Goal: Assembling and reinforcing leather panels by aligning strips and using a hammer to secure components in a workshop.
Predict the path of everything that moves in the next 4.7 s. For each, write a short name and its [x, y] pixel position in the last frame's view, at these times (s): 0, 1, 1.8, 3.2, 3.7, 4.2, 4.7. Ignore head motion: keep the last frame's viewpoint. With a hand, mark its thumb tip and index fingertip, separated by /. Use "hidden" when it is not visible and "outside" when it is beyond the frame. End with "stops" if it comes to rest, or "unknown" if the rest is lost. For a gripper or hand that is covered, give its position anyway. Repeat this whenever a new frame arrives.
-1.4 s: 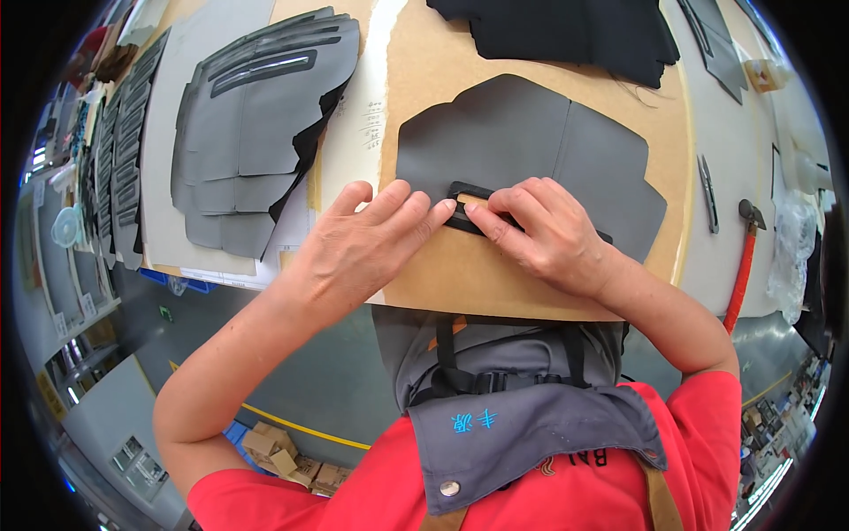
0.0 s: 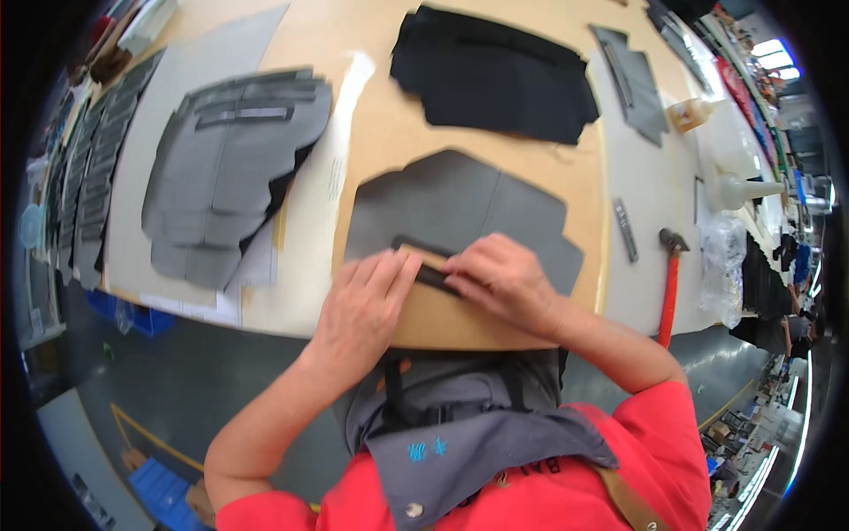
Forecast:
left hand: [393, 297]/[414, 255] [408, 318]/[433, 270] [417, 323]/[439, 278] [427, 325]/[459, 286] [427, 327]/[458, 286] [427, 329]/[457, 289] [419, 331]/[456, 290]
right hand: [454, 282]/[453, 270] [474, 282]/[458, 263] [485, 291]/[471, 274] [498, 309]/[479, 285] [495, 298]/[479, 281] [498, 308]/[482, 286] [498, 305]/[483, 284]

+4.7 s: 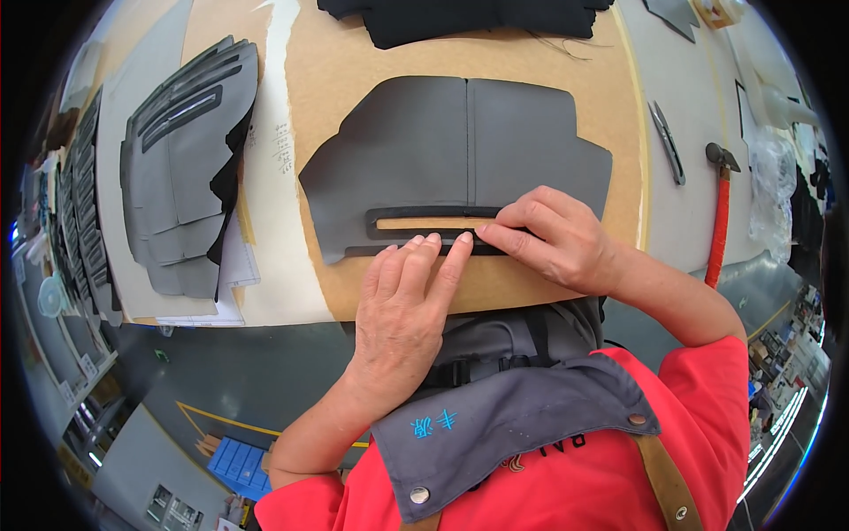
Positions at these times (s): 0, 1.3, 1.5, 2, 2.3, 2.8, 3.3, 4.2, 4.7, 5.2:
left hand: [426, 288]/[460, 237] [416, 285]/[470, 230] [420, 285]/[471, 228] [457, 282]/[483, 229] [470, 282]/[492, 230] [482, 284]/[507, 232] [493, 284]/[517, 236] [426, 288]/[458, 242] [429, 294]/[469, 247] [426, 290]/[467, 235]
right hand: [514, 246]/[491, 227] [526, 246]/[499, 228] [531, 242]/[504, 220] [540, 241]/[516, 224] [546, 240]/[522, 225] [559, 236]/[540, 225] [568, 242]/[542, 231] [527, 250]/[486, 238] [534, 253]/[496, 236] [712, 190]/[731, 181]

